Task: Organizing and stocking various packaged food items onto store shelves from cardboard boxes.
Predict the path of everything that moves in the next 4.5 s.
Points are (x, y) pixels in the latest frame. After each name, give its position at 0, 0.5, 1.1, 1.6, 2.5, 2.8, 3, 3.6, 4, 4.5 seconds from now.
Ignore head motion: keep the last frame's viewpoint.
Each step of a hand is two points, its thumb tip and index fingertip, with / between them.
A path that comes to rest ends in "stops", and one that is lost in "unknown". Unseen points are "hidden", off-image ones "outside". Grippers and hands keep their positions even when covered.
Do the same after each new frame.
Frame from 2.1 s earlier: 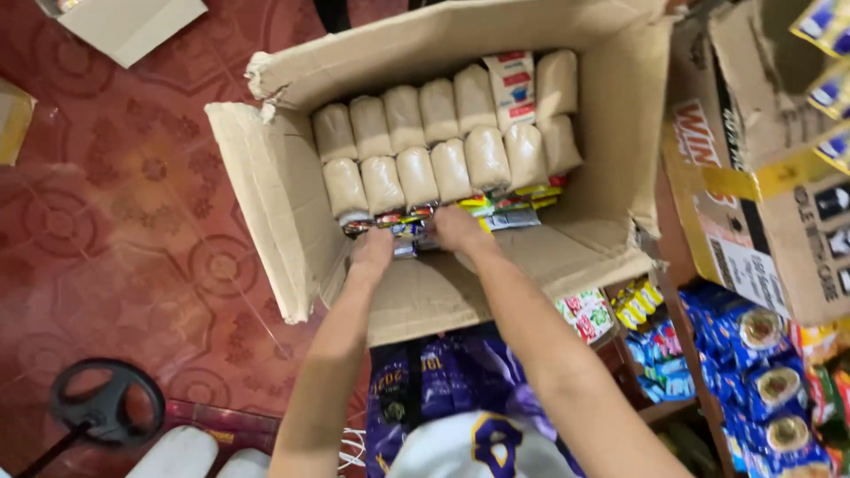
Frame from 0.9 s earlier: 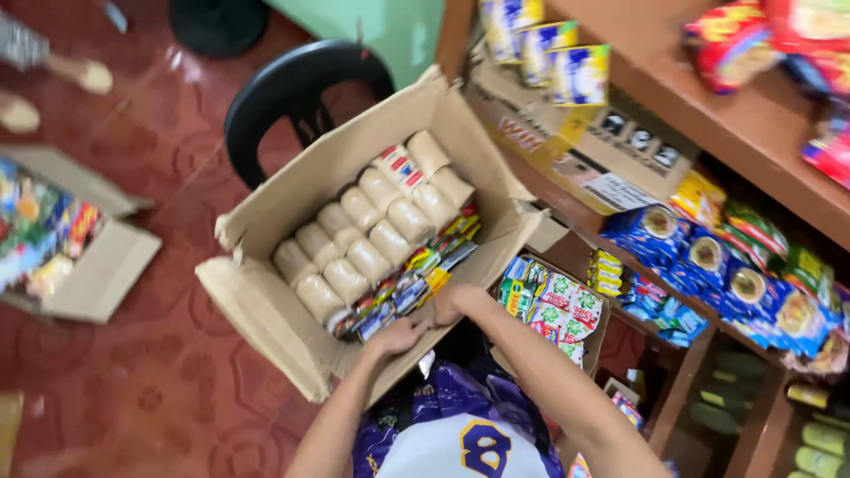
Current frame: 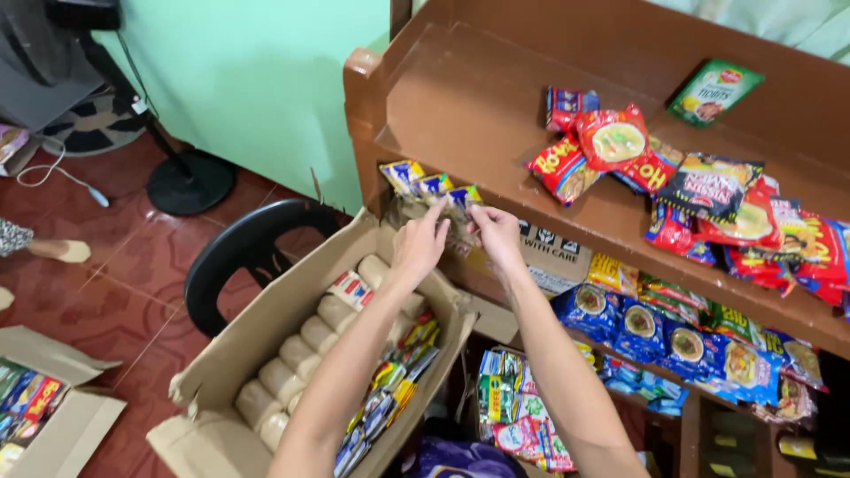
yellow and blue sachet: (464, 202) hidden hidden hidden hidden (450, 227) (442, 262) (457, 314) (528, 353) (729, 477)
left hand: (448, 224)/(446, 198) (457, 206)/(450, 202) (452, 206)/(451, 204) (454, 202)/(451, 203) (455, 201)/(453, 200) (436, 220)/(430, 222) (424, 250)/(421, 253) (441, 315)/(439, 310) (543, 370)/(550, 362) outside
right hand: (474, 208)/(465, 215) (472, 198)/(463, 201) (466, 199)/(456, 207) (473, 200)/(464, 205) (470, 200)/(463, 204) (452, 234)/(443, 241) (462, 254)/(455, 256) (472, 319)/(463, 324) (563, 369)/(554, 368) outside

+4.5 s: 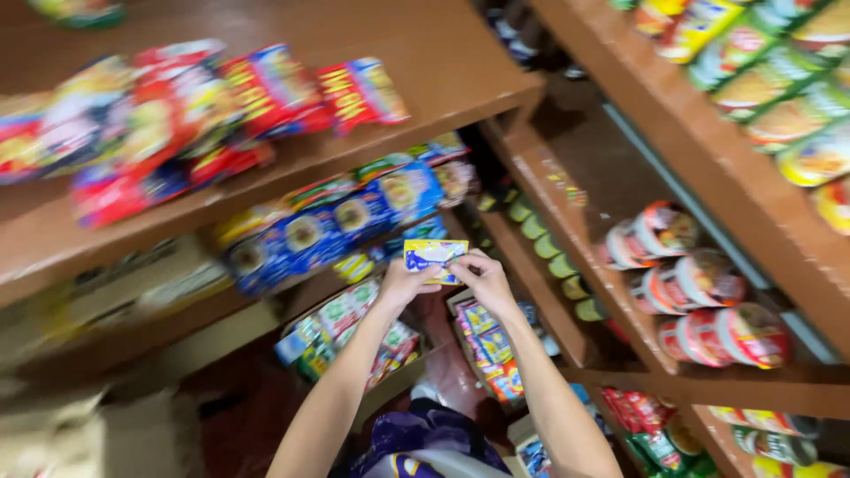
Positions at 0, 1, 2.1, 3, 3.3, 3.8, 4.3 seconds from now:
yellow and blue sachet: (436, 260) (473, 237) (247, 352) outside outside outside outside
left hand: (436, 270)/(437, 259) (475, 241)/(474, 237) (229, 359)/(247, 342) outside outside outside outside
right hand: (452, 269)/(453, 270) (557, 187)/(569, 196) (270, 337)/(270, 338) outside outside outside outside

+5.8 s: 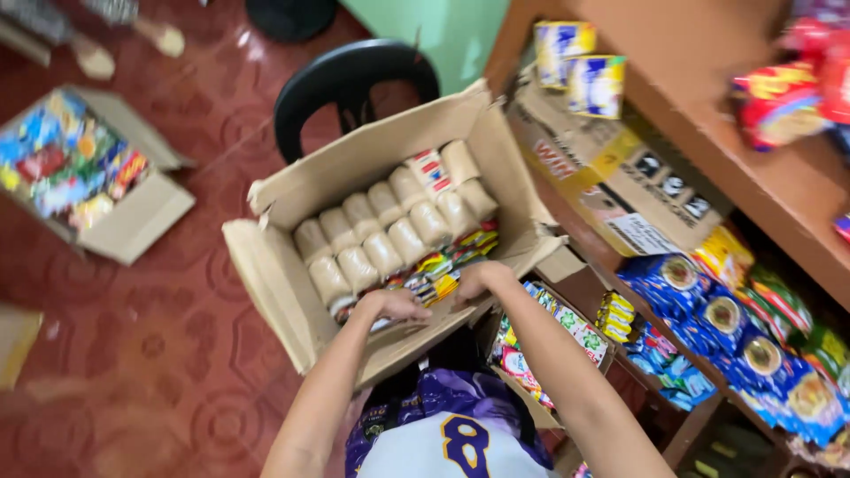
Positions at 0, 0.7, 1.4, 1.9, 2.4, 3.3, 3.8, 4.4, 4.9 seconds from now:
yellow and blue sachet: (596, 86) (596, 86) hidden hidden hidden hidden hidden (618, 97) (614, 88)
left hand: (430, 316)/(418, 322) (543, 132)/(552, 107) (582, 75)/(584, 66) (579, 77)/(584, 68) (575, 76)/(584, 66) (580, 81)/(587, 69) (576, 77)/(584, 66) (590, 81)/(588, 71) (608, 96)/(598, 70)
right hand: (453, 308)/(472, 298) (593, 104)/(575, 108) (594, 72)/(583, 81) (590, 77)/(581, 84) (593, 85)/(595, 85) (597, 83)/(584, 82) (596, 86)/(580, 91) (597, 110)/(571, 125) (595, 129)/(617, 120)

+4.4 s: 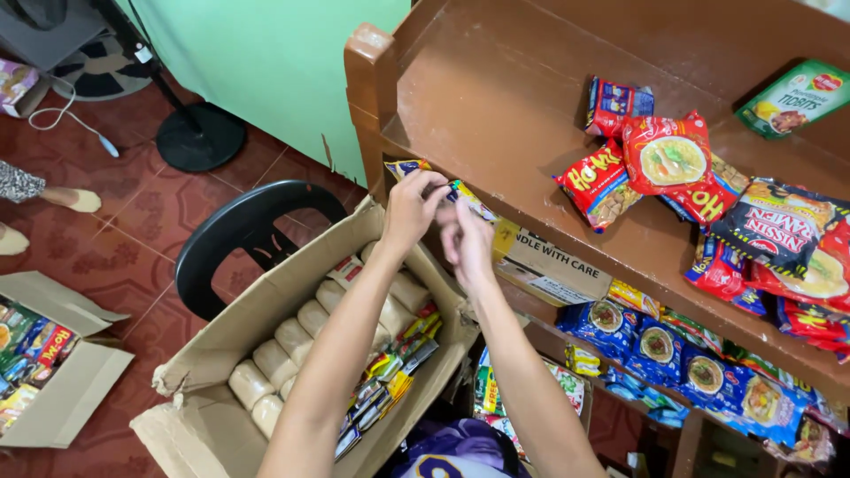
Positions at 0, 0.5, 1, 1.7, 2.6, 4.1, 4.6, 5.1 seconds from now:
yellow and blue sachet: (470, 202) (465, 194) hidden hidden hidden (679, 456) outside outside
left hand: (447, 188)/(442, 181) (467, 195)/(450, 177) (465, 190)/(454, 192) (463, 189)/(454, 188) (448, 213)/(438, 212) outside/(677, 476) outside outside
right hand: (465, 206)/(447, 225) (472, 219)/(488, 205) (463, 207)/(468, 191) (461, 194)/(458, 185) (452, 215)/(451, 208) (676, 469)/(671, 462) outside outside

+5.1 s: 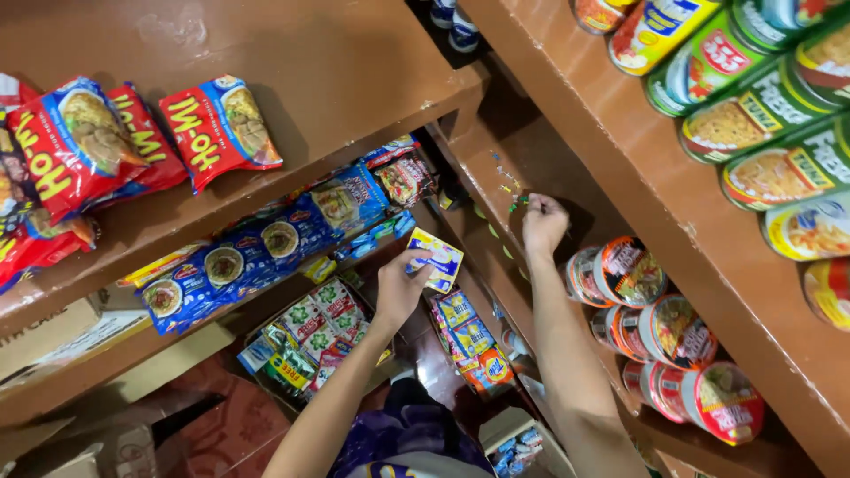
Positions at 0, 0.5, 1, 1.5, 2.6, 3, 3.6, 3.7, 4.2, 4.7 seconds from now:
yellow and blue sachet: (434, 259) (406, 261) (209, 367) outside outside outside outside outside outside hidden
left hand: (431, 266)/(428, 255) (402, 269)/(398, 258) (152, 385)/(182, 365) outside outside outside outside outside outside outside
right hand: (534, 194)/(531, 196) (496, 212)/(497, 212) (227, 338)/(239, 342) outside outside outside outside outside outside outside

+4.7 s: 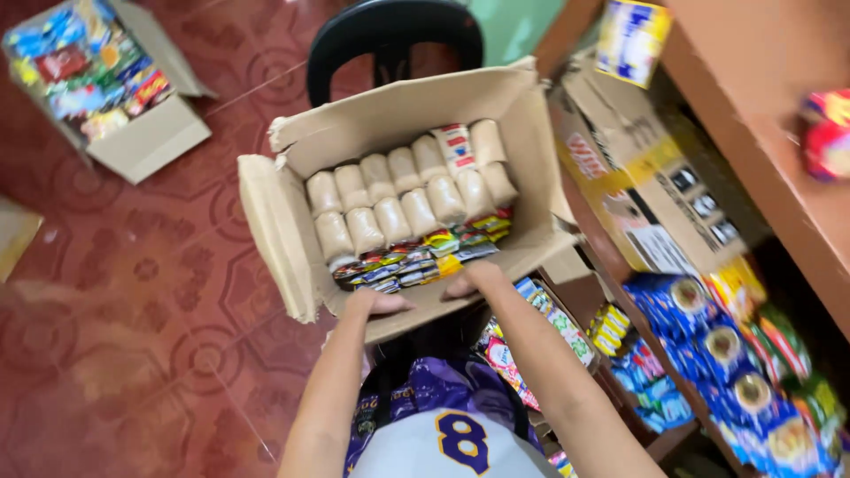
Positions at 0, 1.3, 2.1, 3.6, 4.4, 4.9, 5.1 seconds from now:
yellow and blue sachet: (632, 41) (587, 0) hidden (439, 155) (392, 246) (379, 280) (384, 278)
left hand: (416, 308)/(397, 302) outside outside/(594, 3) (415, 139)/(417, 132) (378, 247)/(383, 228) (362, 280)/(363, 283) (366, 276)/(375, 270)
right hand: (440, 301)/(451, 288) outside outside (466, 147)/(462, 161) (403, 243)/(409, 239) (394, 284)/(403, 287) (403, 281)/(407, 283)

